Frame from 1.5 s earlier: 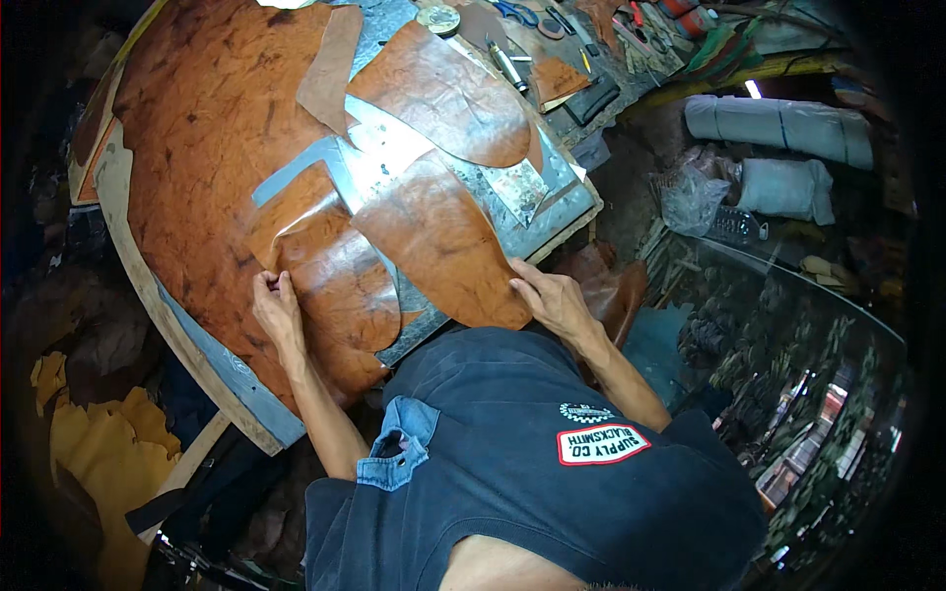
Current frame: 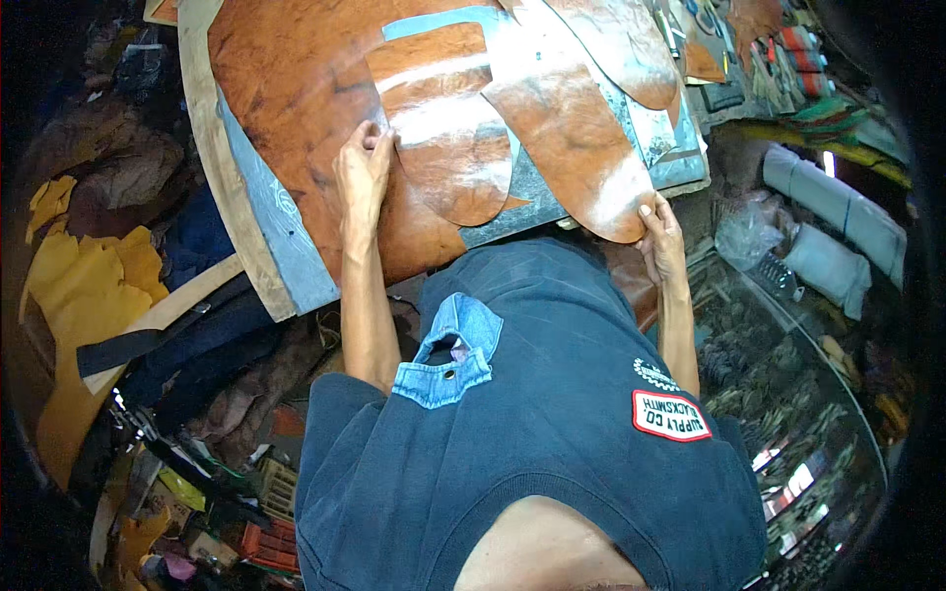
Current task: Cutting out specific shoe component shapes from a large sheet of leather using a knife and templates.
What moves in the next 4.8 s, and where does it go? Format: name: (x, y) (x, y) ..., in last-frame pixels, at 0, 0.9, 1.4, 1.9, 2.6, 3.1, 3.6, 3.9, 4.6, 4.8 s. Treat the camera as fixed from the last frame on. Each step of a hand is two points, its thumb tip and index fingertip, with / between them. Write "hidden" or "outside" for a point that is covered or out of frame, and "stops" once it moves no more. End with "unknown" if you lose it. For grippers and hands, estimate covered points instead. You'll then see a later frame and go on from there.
single brown leather cutout: (569, 133) (566, 132) (689, 36) outside outside stops
pair of tan-brown leather cutouts: (440, 126) (434, 113) (408, 64) outside outside outside outside stops
pair of reddish-brown leather cutouts: (618, 41) (618, 41) (618, 41) (618, 41) (618, 41) (618, 41) (618, 41) (599, 24) (592, 34) (577, 34)
left hand: (393, 131)/(368, 123) (406, 116)/(389, 92) (353, 95)/(331, 63) outside outside (461, 20)/(420, 11) (610, 113)/(588, 73) (608, 111)/(588, 72) (605, 110)/(586, 72) (593, 109)/(577, 71)
right hand: (648, 208)/(643, 195) (654, 188)/(653, 167) (757, 112)/(756, 94) (788, 38)/(789, 36) outside outside (641, 34)/(644, 24) (642, 34)/(636, 22) (618, 6)/(621, 2) (595, 4)/outside

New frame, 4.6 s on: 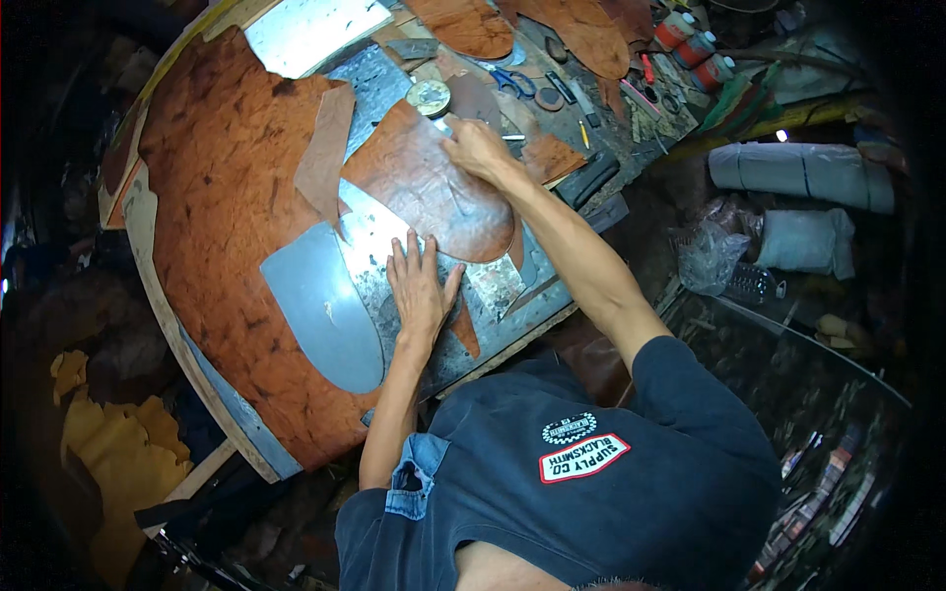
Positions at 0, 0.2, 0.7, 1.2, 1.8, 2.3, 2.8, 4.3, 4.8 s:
pair of tan-brown leather cutouts: (463, 22) (463, 22) (463, 22) (455, 16) (452, 4) (428, 42) (388, 269) (372, 295) (372, 295)
pair of reddish-brown leather cutouts: (432, 185) (419, 192) (400, 150) (335, 204) (310, 234) (297, 264) (321, 321) (314, 335) (314, 335)
small white marking stick: (513, 137) (513, 137) (513, 137) (513, 137) (513, 137) (513, 137) (513, 137) (461, 217) (409, 294)
left hand: (458, 268)/(428, 238) (448, 271)/(421, 241) (373, 198)/(345, 184) (325, 250)/(287, 233) (311, 284)/(277, 271) (289, 313)/(269, 292) (303, 333)/(294, 315) (451, 359)/(413, 334) (454, 351)/(420, 332)
right hand: (444, 140)/(450, 130) (421, 152)/(425, 139) (447, 150)/(447, 115) (482, 46)/(503, 39) (499, 28)/(490, 22) (498, 87)/(489, 67) (464, 286)/(457, 253) (447, 220)/(441, 213) (414, 297)/(406, 288)

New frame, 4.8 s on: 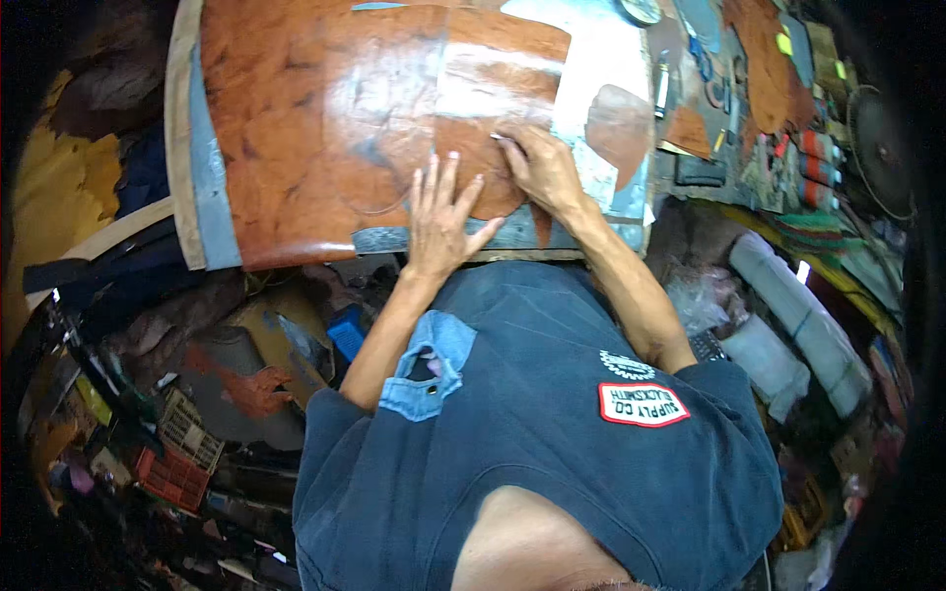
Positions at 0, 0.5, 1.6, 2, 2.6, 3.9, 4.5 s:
small white marking stick: (497, 137) (512, 121) (567, 150) (567, 145) (560, 139) (455, 117) (422, 100)
left hand: (500, 221)/(482, 179) (494, 210)/(482, 184) (491, 205)/(508, 180) (510, 214)/(504, 172) (523, 206)/(508, 163) (442, 187)/(433, 138) (421, 198)/(404, 153)
right hand: (508, 143)/(505, 130) (523, 131)/(520, 119) (576, 155)/(573, 144) (580, 147)/(576, 138) (565, 143)/(561, 132) (465, 121)/(462, 106) (418, 113)/(421, 106)

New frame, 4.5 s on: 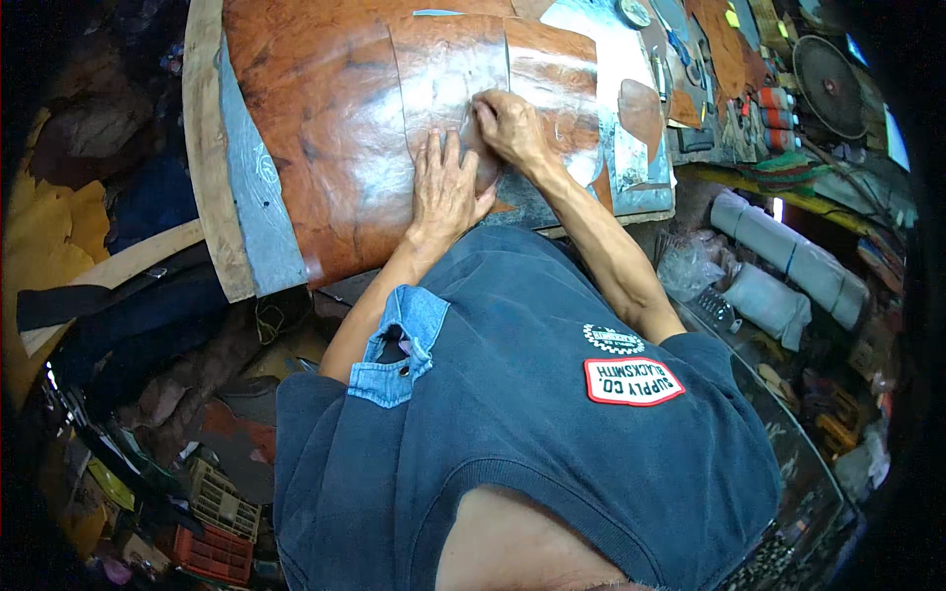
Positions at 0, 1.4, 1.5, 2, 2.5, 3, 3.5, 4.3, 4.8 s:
small white marking stick: (476, 102) (468, 129) (469, 112) (550, 139) (567, 161) (540, 159) (524, 126) (523, 115) (462, 137)
left hand: (491, 190)/(471, 150) (388, 126)/(397, 110) (388, 127)/(397, 110) (401, 120)/(411, 110) (500, 169)/(481, 113) (491, 168)/(474, 114) (486, 164)/(479, 118) (444, 121)/(438, 121) (390, 110)/(400, 97)
right hand: (482, 112)/(479, 106) (476, 126)/(473, 122) (475, 117)/(472, 115) (560, 129)/(558, 126) (573, 145)/(571, 130) (549, 168)/(540, 150) (534, 125)/(524, 117) (521, 119)/(512, 108) (467, 136)/(464, 132)

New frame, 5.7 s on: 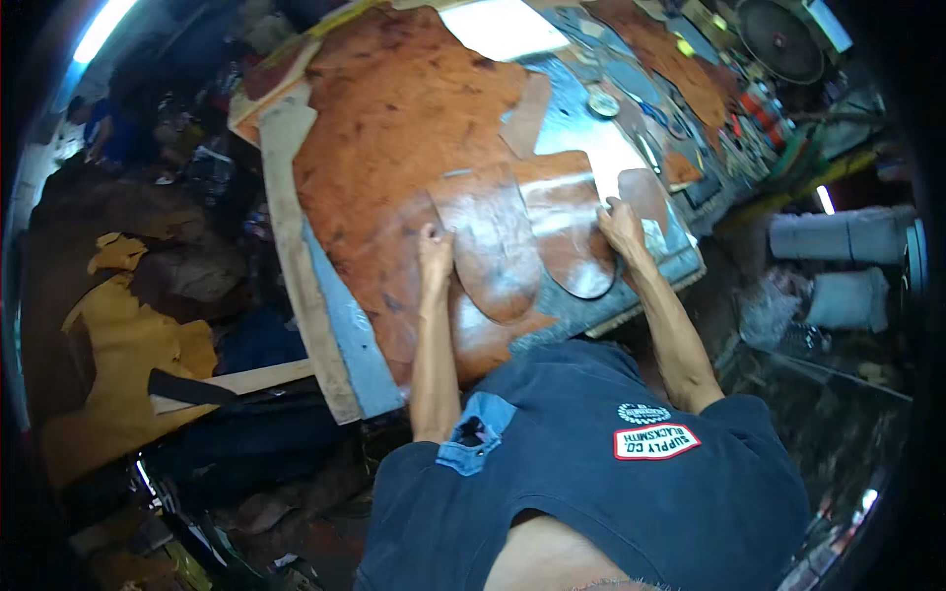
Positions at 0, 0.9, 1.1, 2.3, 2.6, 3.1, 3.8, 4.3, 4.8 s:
pair of tan-brown leather cutouts: (566, 222) (540, 208) (493, 226) (521, 229) (559, 219) (498, 231) (538, 229) (550, 232) (525, 230)
pair of reddish-brown leather cutouts: (485, 239) (486, 230) (494, 237) (518, 220) (558, 208) (496, 221) (537, 216) (548, 221) (525, 234)
small white marking stick: (605, 205) hidden hidden hidden hidden hidden (626, 219) (620, 194) (612, 167)
left hand: (452, 230)/(432, 223) (456, 210)/(460, 206) (467, 215)/(475, 208) (522, 215)/(536, 204) (564, 219)/(575, 198) (569, 212)/(583, 189) (446, 248)/(448, 231) (471, 248)/(469, 227) (481, 267)/(476, 250)
right hand: (600, 206)/(606, 199) (537, 200)/(537, 191) (485, 258)/(489, 252) (583, 204)/(585, 167) (616, 235)/(619, 198) (587, 231)/(595, 193) (619, 219)/(608, 199) (629, 222)/(620, 208) (610, 150)/(602, 145)

